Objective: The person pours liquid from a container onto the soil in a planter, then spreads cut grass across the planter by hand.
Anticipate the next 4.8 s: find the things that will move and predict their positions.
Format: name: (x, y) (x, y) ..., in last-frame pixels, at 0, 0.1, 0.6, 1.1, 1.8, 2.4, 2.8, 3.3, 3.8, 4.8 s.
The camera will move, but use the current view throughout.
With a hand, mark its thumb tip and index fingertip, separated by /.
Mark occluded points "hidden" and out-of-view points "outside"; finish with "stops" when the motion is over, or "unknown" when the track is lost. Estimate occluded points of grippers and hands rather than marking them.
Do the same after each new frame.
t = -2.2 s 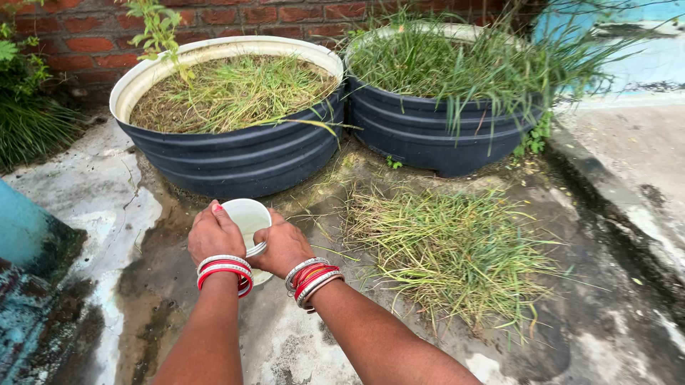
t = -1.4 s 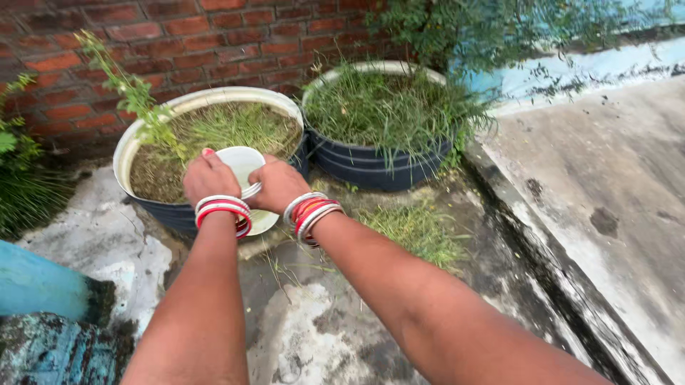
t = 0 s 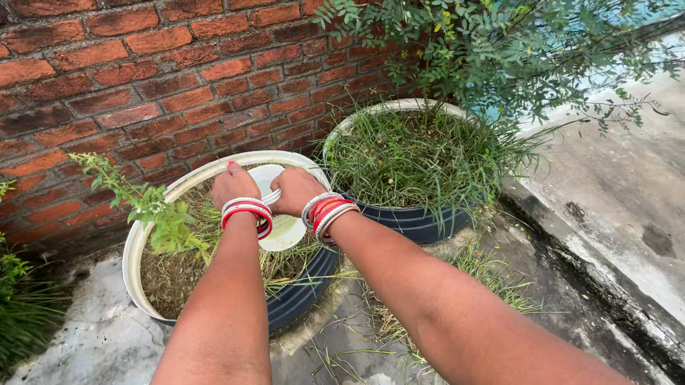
white plastic container with yellow label: (276, 212) (275, 211) (270, 208) (264, 199) (256, 195) (255, 189) (256, 188) (251, 185) (246, 176) (242, 174)
left hand: (228, 162)/(237, 180) (228, 157)/(237, 176) (222, 136)/(241, 173) (214, 124)/(235, 163) (203, 116)/(221, 158) (201, 112)/(217, 154) (202, 108)/(217, 150) (178, 135)/(210, 158) (179, 133)/(205, 155) (181, 132)/(222, 150)
right hand: (268, 214)/(276, 189) (264, 210)/(274, 185) (257, 202)/(269, 180) (251, 189)/(262, 168) (241, 181)/(258, 168) (234, 175)/(255, 162) (233, 172)/(257, 160) (226, 172)/(257, 156) (218, 161)/(256, 148) (216, 153)/(252, 142)

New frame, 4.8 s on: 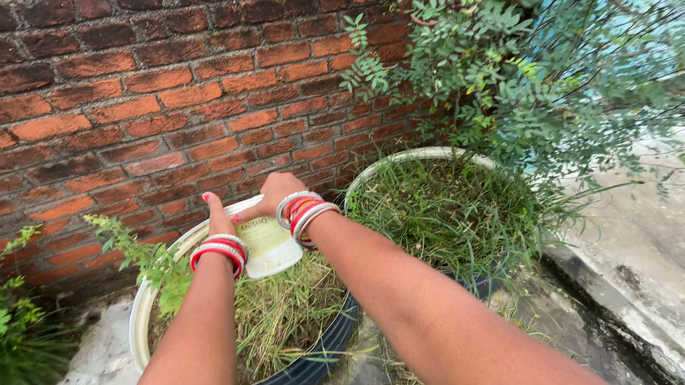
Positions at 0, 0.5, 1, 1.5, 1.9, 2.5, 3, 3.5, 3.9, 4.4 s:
white plastic container with yellow label: (263, 237) (262, 230) (257, 228) (259, 230) (260, 229) (257, 225) (255, 222) (251, 219) stops
left hand: (206, 196)/(244, 208) (202, 187)/(240, 202) (198, 186)/(239, 198) (200, 184)/(244, 199) (200, 182)/(246, 195) (203, 180)/(247, 197) (198, 174)/(243, 192) (193, 169)/(240, 192) stops
right hand: (239, 222)/(275, 206) (234, 217)/(269, 199) (228, 216)/(265, 189) (230, 214)/(265, 198) (227, 214)/(267, 202) (226, 209)/(266, 194) (222, 204)/(263, 195) (219, 201)/(263, 183) (219, 198)/(264, 180) (220, 196)/(265, 177)

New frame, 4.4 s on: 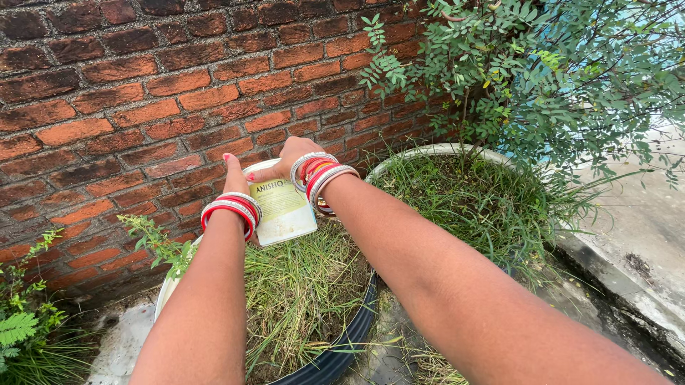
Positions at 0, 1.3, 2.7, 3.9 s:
white plastic container with yellow label: (279, 203) (269, 200) (274, 204) (266, 207)
left hand: (225, 154)/(268, 177) (218, 149)/(264, 164) (213, 162)/(253, 172) (201, 170)/(239, 175)
right hand: (252, 184)/(292, 167) (243, 176)/(281, 166) (248, 174)/(274, 184) (237, 176)/(262, 182)

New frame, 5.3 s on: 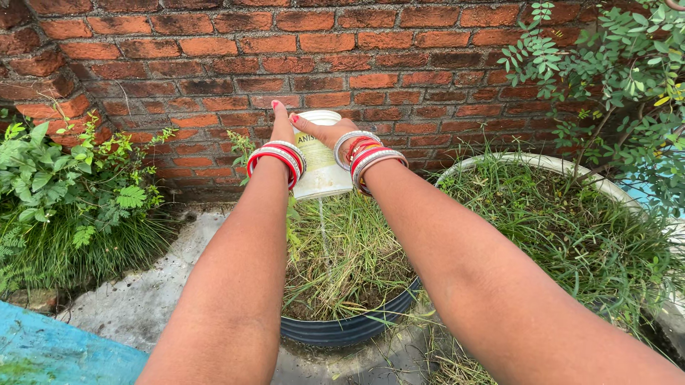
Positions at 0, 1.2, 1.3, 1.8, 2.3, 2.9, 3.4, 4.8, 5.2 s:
white plastic container with yellow label: (318, 158) (309, 157) (309, 159) (314, 158) (303, 153) (284, 148) (275, 143) (319, 151) (340, 160)
left hand: (272, 103)/(306, 120) (265, 101)/(298, 116) (265, 102)/(299, 117) (268, 102)/(300, 116) (257, 98)/(286, 114) (237, 94)/(270, 114) (229, 92)/(262, 109) (287, 103)/(310, 113) (313, 116)/(338, 126)
right hand: (292, 121)/(335, 127) (287, 120)/(323, 128) (286, 122)/(324, 130) (290, 122)/(325, 128) (278, 116)/(302, 123) (256, 110)/(278, 118) (245, 106)/(273, 111) (298, 117)/(333, 129) (322, 128)/(346, 141)

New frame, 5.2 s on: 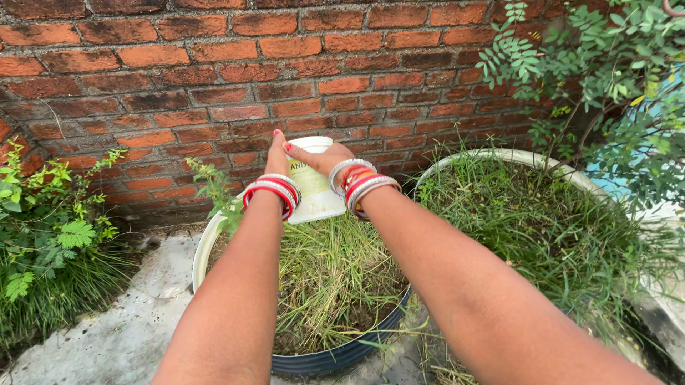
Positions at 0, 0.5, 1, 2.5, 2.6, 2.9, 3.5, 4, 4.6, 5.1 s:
white plastic container with yellow label: (312, 182) (329, 195) (333, 198) (332, 200) (333, 201) (334, 197) (342, 195) (349, 194) (352, 191) (339, 184)
left hand: (277, 131)/(307, 141) (293, 152)/(309, 165) (296, 155)/(309, 169) (293, 153)/(317, 161) (293, 153)/(317, 161) (295, 150)/(319, 156) (304, 148)/(327, 156) (312, 147)/(335, 157) (316, 142)/(329, 154) (301, 137)/(328, 145)
right hand: (288, 151)/(317, 159) (310, 167)/(355, 155) (317, 170)/(358, 163) (316, 171)/(356, 165) (316, 170)/(356, 164) (317, 168)/(358, 158) (325, 162)/(363, 163) (333, 164)/(371, 162) (339, 156)/(365, 174) (324, 148)/(351, 165)

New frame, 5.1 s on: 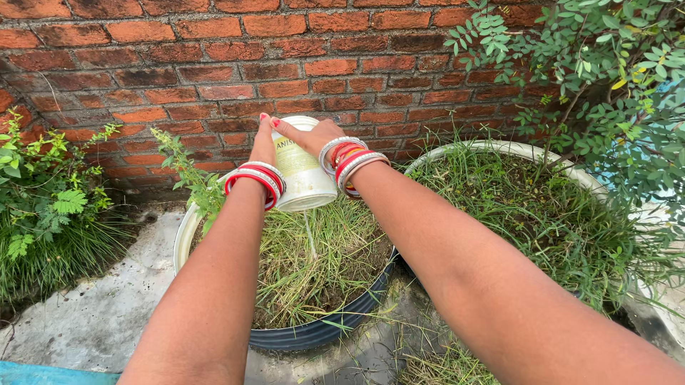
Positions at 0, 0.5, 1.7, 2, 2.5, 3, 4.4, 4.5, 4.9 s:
white plastic container with yellow label: (301, 165) (298, 163) (292, 157) (284, 155) (282, 156) (280, 153) (355, 117) (376, 113) (478, 108)
left hand: (263, 114)/(294, 124) (259, 111)/(290, 121) (256, 106)/(288, 114) (247, 101)/(279, 113) (244, 97)/(277, 113) (241, 95)/(276, 109) (348, 76)/(354, 91) (372, 69)/(372, 89) (483, 55)/(483, 68)
right hand: (274, 125)/(315, 146) (271, 119)/(310, 144) (269, 108)/(301, 136) (263, 102)/(291, 134) (263, 98)/(296, 126) (261, 93)/(296, 124) (370, 68)/(357, 94) (378, 77)/(362, 90) (471, 139)/(481, 100)

